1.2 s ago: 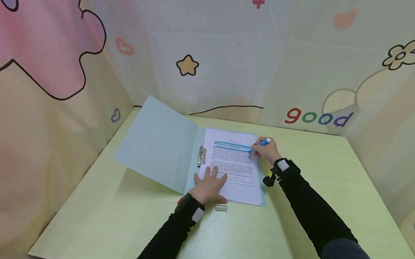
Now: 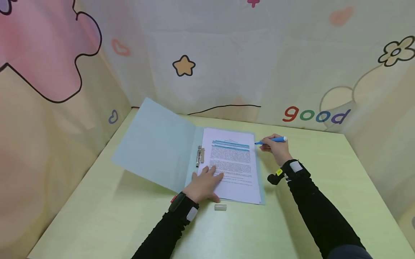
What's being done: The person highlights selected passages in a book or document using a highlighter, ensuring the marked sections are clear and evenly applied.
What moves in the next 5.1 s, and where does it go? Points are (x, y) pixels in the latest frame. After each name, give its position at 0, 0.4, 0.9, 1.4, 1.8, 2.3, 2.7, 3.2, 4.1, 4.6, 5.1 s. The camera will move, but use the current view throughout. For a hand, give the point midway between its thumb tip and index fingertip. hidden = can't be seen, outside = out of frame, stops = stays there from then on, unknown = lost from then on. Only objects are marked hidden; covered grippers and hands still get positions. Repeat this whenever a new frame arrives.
blue highlighter: (272, 140) (277, 144) (274, 142) (276, 141) (279, 140) (279, 141) (279, 142) (270, 147) (251, 133) (262, 134) (250, 134)
white printed top page with blue highlights: (230, 164) (230, 164) (230, 164) (230, 164) (230, 163) (230, 164) (230, 163) (229, 161) (221, 152) (189, 154) (187, 151)
left hand: (224, 183) (219, 185) (227, 177) (228, 177) (228, 176) (226, 174) (227, 171) (221, 167) (247, 164) (187, 161) (222, 171)
right hand: (262, 139) (266, 141) (265, 139) (266, 138) (268, 138) (269, 139) (267, 139) (261, 146) (237, 132) (252, 127) (242, 131)

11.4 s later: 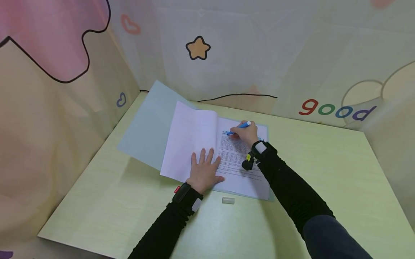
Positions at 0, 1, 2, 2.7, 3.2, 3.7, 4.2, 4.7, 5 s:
blue highlighter: (240, 128) (242, 129) (246, 129) (248, 129) (250, 130) (251, 130) stops
right hand: (235, 130) (237, 130) (241, 131) (242, 131) (243, 132) (245, 132) stops

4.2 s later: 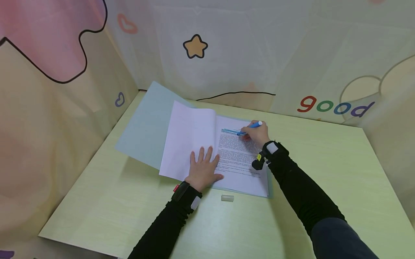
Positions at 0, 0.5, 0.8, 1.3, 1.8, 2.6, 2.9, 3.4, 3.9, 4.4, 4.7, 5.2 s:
blue highlighter: (251, 128) (252, 128) (252, 128) (254, 128) (255, 129) (257, 129) (257, 129) (257, 129) (259, 129) stops
right hand: (245, 130) (246, 130) (246, 130) (248, 130) (249, 131) (250, 131) (251, 131) (251, 131) (252, 131) stops

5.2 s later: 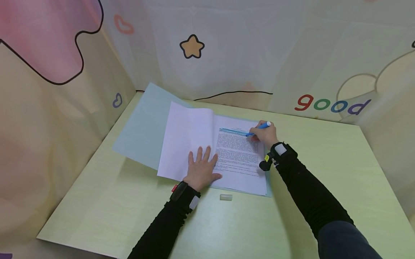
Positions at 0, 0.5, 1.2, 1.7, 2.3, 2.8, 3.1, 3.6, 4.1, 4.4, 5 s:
blue highlighter: (259, 129) (259, 129) (261, 129) (262, 130) (263, 129) (264, 130) (265, 130) (266, 130) (268, 130) (270, 130) (248, 123)
right hand: (253, 131) (254, 131) (255, 131) (257, 131) (257, 131) (258, 131) (258, 131) (259, 131) (261, 131) (263, 132) (241, 123)

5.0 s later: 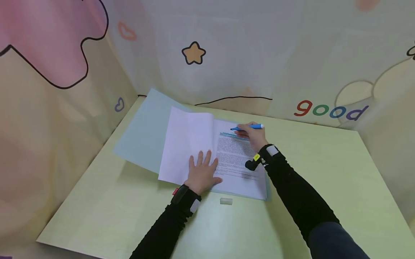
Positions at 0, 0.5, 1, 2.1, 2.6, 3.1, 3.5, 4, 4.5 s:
blue highlighter: (248, 127) (235, 131) (233, 131) (232, 131) (233, 131) (235, 132) (235, 131) stops
right hand: (241, 127) (229, 131) (227, 132) (227, 133) (229, 133) (230, 133) stops

